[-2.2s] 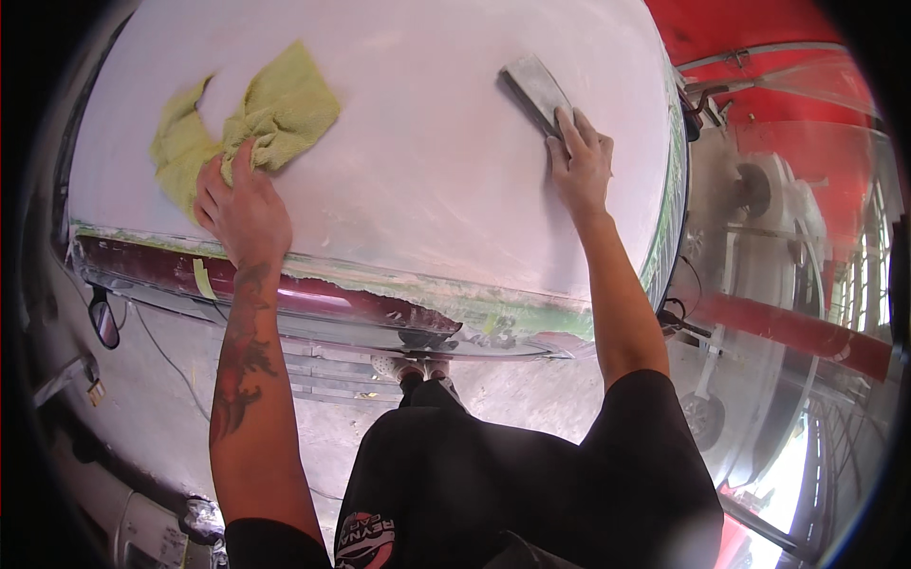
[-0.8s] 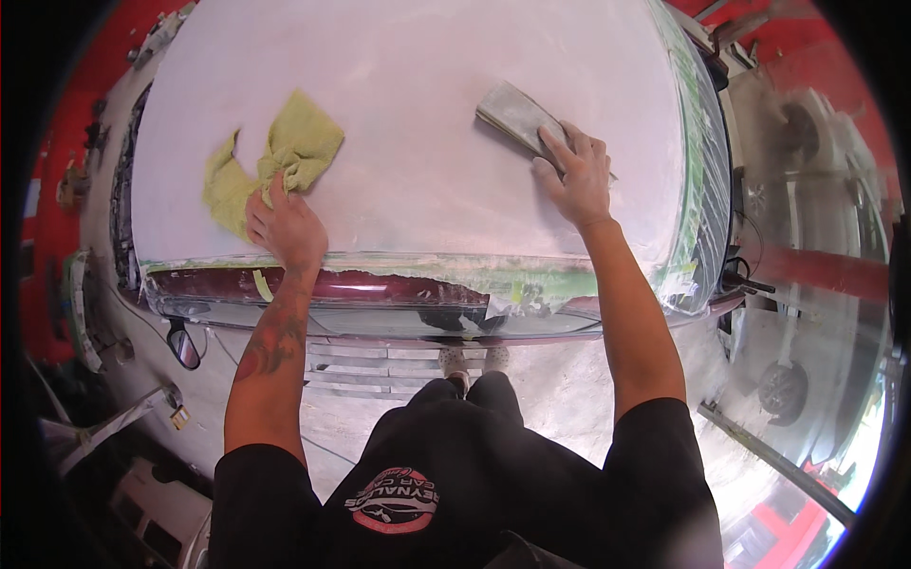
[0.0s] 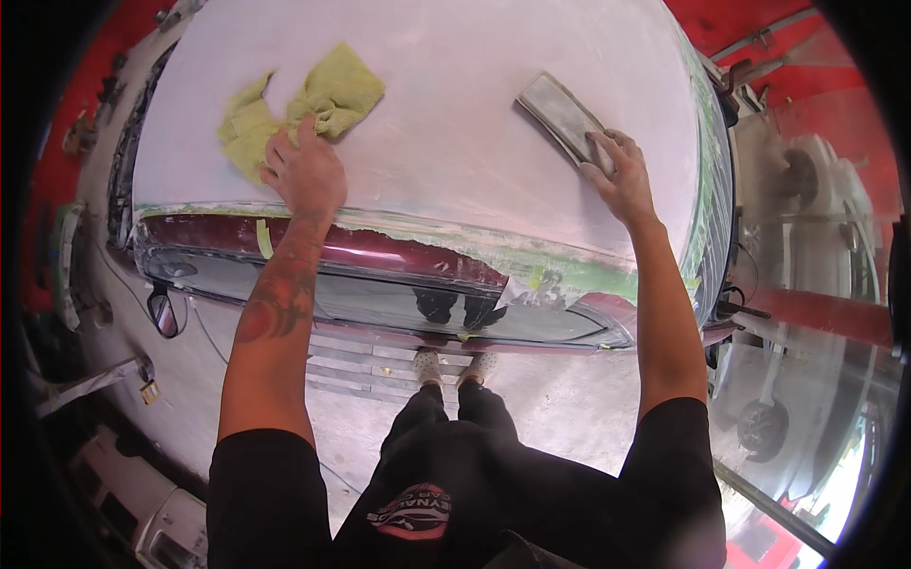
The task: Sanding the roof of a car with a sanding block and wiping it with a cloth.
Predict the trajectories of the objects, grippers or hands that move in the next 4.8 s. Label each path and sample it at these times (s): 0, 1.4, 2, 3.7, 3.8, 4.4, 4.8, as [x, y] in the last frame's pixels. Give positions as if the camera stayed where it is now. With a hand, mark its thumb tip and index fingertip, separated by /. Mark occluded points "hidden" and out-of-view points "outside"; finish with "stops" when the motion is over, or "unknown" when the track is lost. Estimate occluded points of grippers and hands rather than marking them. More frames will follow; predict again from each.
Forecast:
grey sanding block: [572, 128] [451, 191] [495, 121] [599, 60] [596, 60] [552, 96] [553, 73]
left hand: [318, 143]/[308, 118] [294, 147]/[287, 120] [296, 147]/[290, 118] [293, 145]/[287, 116] stops
right hand: [587, 168]/[592, 135] [501, 206]/[467, 182] [531, 146]/[511, 117] [612, 88]/[611, 64] [608, 96]/[607, 72] [577, 136]/[576, 107] [569, 116]/[567, 89]

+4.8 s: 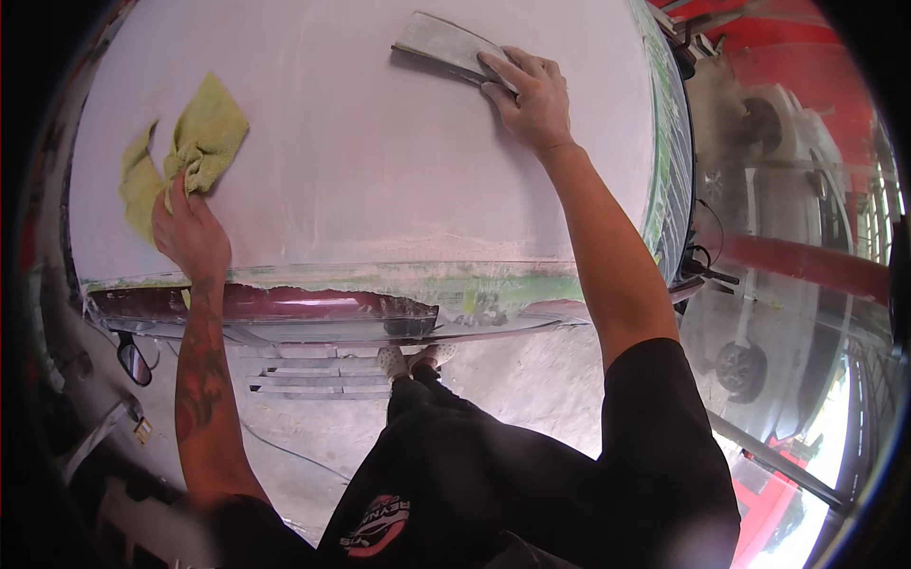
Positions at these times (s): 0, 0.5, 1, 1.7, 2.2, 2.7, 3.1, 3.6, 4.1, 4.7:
grey sanding block: [464, 55] [447, 59] [413, 71] [369, 188] [384, 144] [423, 76] [461, 5] [468, 2] [476, 4] [466, 9]
right hand: [488, 104]/[482, 72] [470, 108]/[461, 76] [445, 118]/[432, 87] [411, 212]/[378, 183] [419, 173]/[399, 141] [448, 115]/[438, 78] [468, 42]/[468, 13] [476, 41]/[479, 13] [497, 44]/[488, 13] [493, 48]/[481, 19]

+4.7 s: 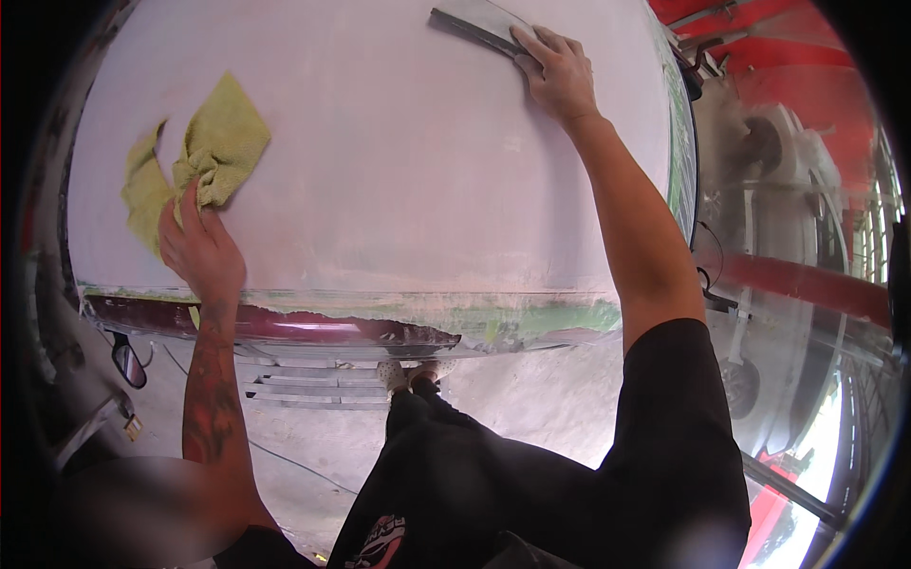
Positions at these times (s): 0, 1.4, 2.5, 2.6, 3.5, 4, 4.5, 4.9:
grey sanding block: [497, 30] [467, 172] [442, 163] [431, 188] [528, 36] [603, 51] [626, 125] [517, 187]
left hand: [203, 213]/[192, 180] [197, 221]/[184, 189] [198, 226]/[184, 193] [199, 226]/[186, 192] [195, 224]/[182, 192] [189, 225]/[178, 194] [187, 225]/[174, 196] [180, 223]/[169, 194]
right hand: [521, 73]/[512, 42] [500, 194]/[482, 160] [473, 185]/[459, 149] [473, 200]/[453, 167] [546, 73]/[542, 45] [607, 82]/[611, 60] [620, 160]/[632, 136] [527, 227]/[539, 190]

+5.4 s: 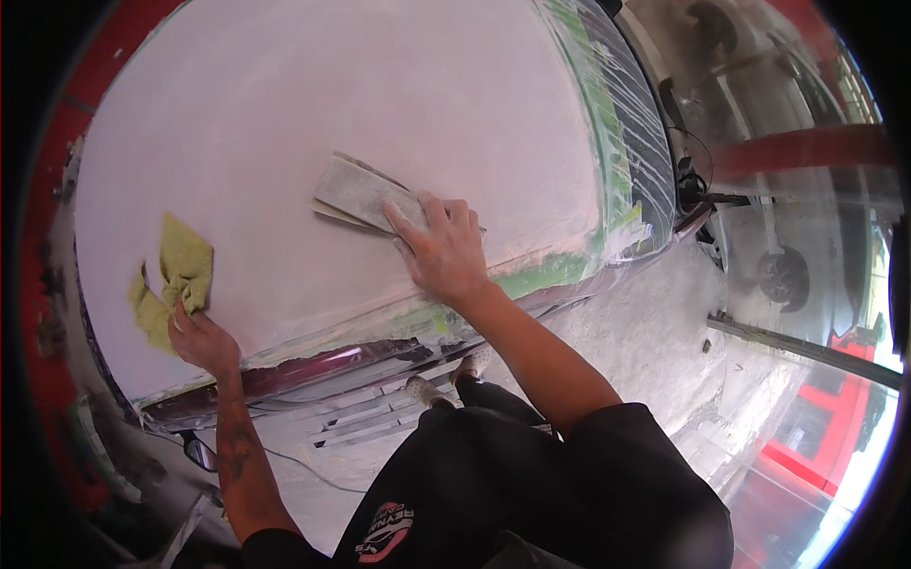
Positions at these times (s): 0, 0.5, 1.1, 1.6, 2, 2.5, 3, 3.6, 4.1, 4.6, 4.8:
grey sanding block: [386, 203] [394, 196] [474, 151] [515, 129] [515, 138] [535, 125] [518, 106] [455, 111] [378, 90] [363, 34] [357, 39]
right hand: [421, 217]/[412, 178] [420, 221]/[414, 181] [491, 187]/[493, 148] [524, 163]/[532, 128] [526, 166]/[535, 132] [541, 150]/[553, 120] [529, 136]/[542, 103] [478, 141]/[465, 102] [408, 113]/[395, 78] [375, 59]/[372, 34] [367, 63]/[363, 38]

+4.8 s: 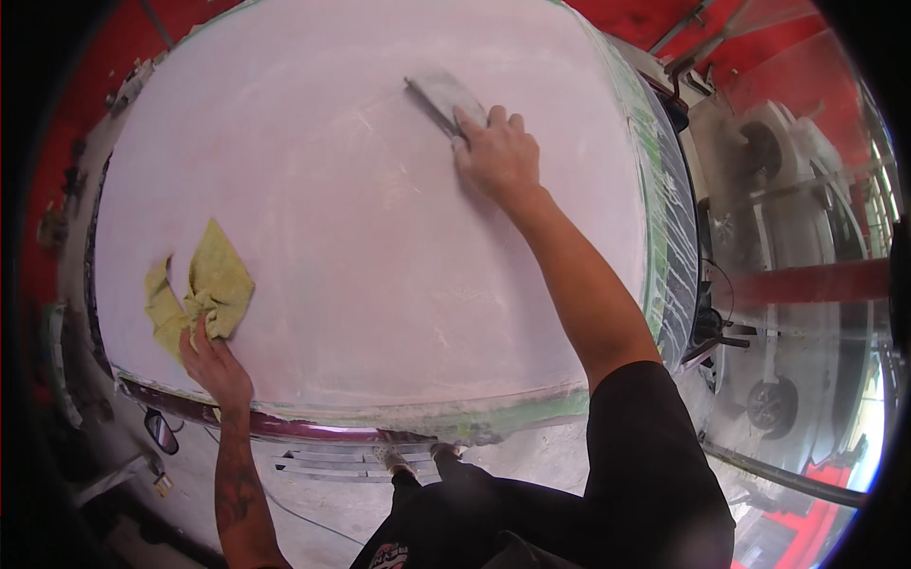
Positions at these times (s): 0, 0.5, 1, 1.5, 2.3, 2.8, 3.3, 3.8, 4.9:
grey sanding block: [458, 115] [402, 105] [380, 85] [386, 65] [476, 67] [371, 72] [360, 98] [473, 108] [528, 142]
left hand: [211, 342]/[196, 317] [211, 343]/[196, 316] [211, 339]/[197, 314] [215, 338]/[200, 311] [212, 343]/[198, 315] [218, 340]/[203, 311] [215, 336]/[202, 308] [215, 333]/[202, 306] [221, 329]/[207, 301]
right hand: [462, 146]/[463, 116] [425, 127]/[421, 101] [400, 105]/[403, 94] [406, 83]/[410, 73] [468, 80]/[474, 59] [387, 85]/[390, 67] [374, 117]/[371, 96] [463, 132]/[473, 105] [512, 162]/[527, 133]

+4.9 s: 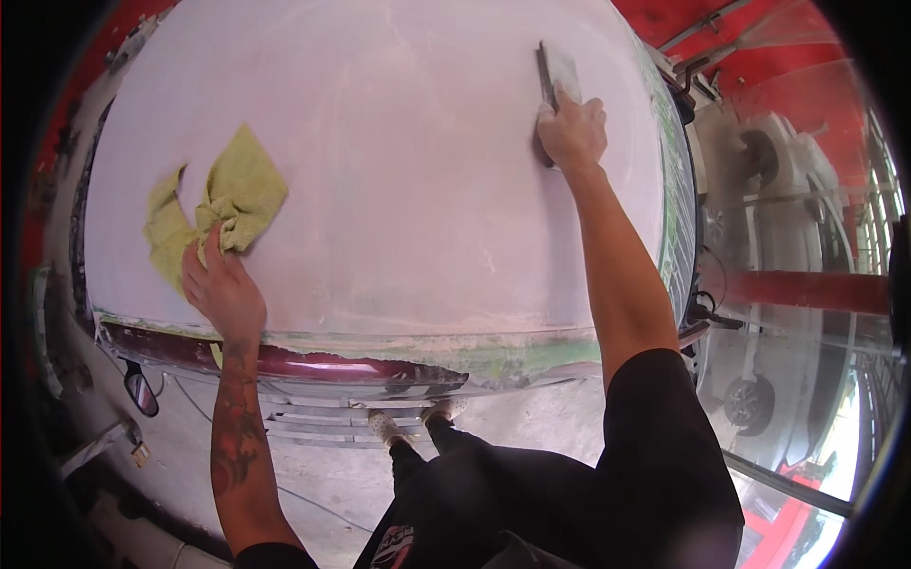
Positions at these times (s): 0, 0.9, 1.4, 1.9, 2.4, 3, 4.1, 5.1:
grey sanding block: [561, 97] [596, 145] [511, 89] [505, 59] [448, 53] [454, 73] [515, 134] [460, 97]
right hand: [545, 111]/[560, 89] [584, 155]/[593, 128] [510, 106]/[510, 79] [508, 76]/[514, 54] [450, 75]/[457, 48] [461, 91]/[469, 62] [513, 159]/[524, 127] [458, 96]/[475, 83]

